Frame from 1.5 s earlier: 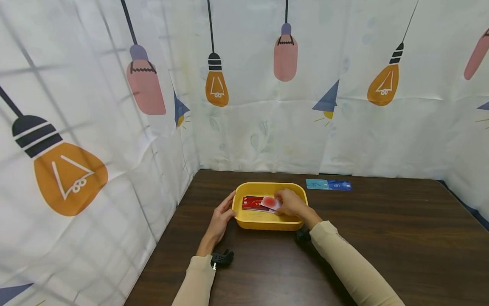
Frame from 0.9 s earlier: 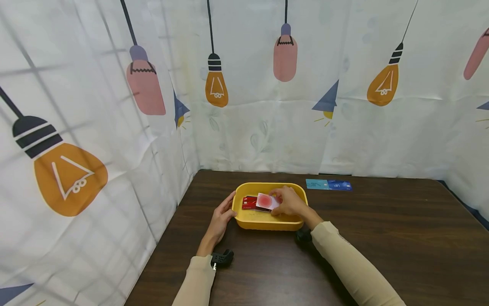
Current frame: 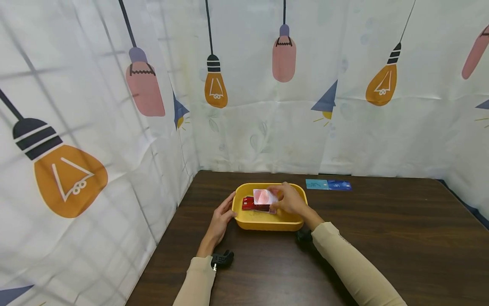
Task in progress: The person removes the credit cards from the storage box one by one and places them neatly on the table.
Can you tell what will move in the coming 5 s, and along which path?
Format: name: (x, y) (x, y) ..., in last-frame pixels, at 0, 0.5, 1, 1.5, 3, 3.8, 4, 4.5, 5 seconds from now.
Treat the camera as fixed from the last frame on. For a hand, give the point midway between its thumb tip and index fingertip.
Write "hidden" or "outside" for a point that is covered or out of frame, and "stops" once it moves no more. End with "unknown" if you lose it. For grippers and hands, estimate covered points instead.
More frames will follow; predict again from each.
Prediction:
pink and white card: (265, 197) (266, 192) (277, 185) (288, 185) (311, 182) (319, 192) (320, 194) stops
right hand: (261, 200) (263, 193) (274, 186) (285, 185) (309, 184) (318, 192) (318, 195) stops

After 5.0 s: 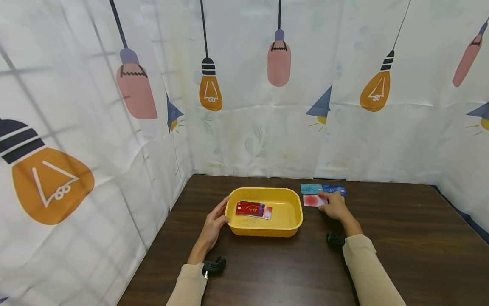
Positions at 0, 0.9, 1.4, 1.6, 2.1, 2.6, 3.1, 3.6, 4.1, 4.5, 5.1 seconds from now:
right hand: (313, 203) (312, 202) (313, 202) (313, 202) (313, 201) (313, 199) (307, 186) (288, 185) (272, 194) (257, 202) (246, 201)

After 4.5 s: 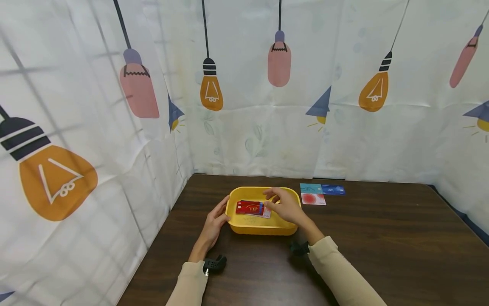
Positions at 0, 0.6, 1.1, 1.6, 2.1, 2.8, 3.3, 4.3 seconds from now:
right hand: (257, 201) (247, 200) (245, 204) (246, 208) (247, 211) (246, 209) (245, 210) (246, 203)

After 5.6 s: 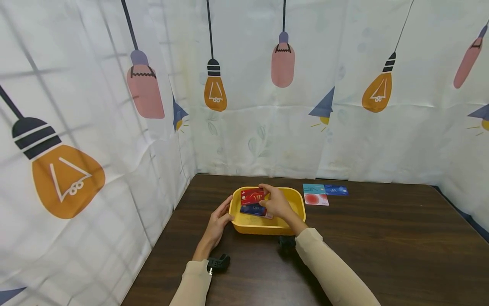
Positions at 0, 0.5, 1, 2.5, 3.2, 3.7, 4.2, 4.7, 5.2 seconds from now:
red VIP card: (253, 196) (261, 196) (272, 195) (313, 186) (328, 190) (336, 197) (342, 201) stops
right hand: (251, 195) (261, 195) (273, 194) (315, 186) (331, 190) (339, 197) (347, 200) stops

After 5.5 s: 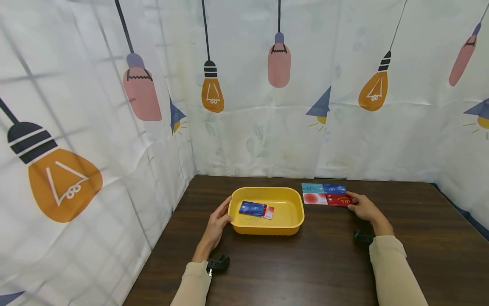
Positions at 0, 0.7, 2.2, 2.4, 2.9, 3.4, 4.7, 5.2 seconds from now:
right hand: (343, 200) (343, 200) (342, 201) (342, 201) (344, 199) (337, 188) (250, 207) (251, 213)

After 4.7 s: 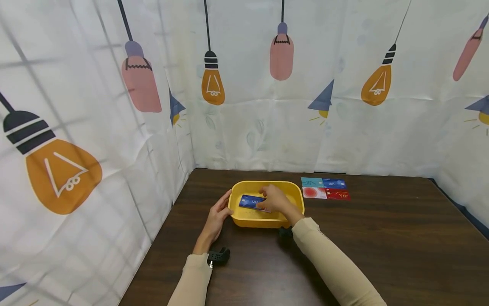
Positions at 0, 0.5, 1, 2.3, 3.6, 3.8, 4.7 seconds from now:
blue VIP card: (252, 201) (252, 202) (253, 202) (252, 197) (277, 197) (281, 196) (299, 187)
right hand: (250, 202) (251, 207) (251, 206) (250, 196) (278, 197) (282, 196) (301, 186)

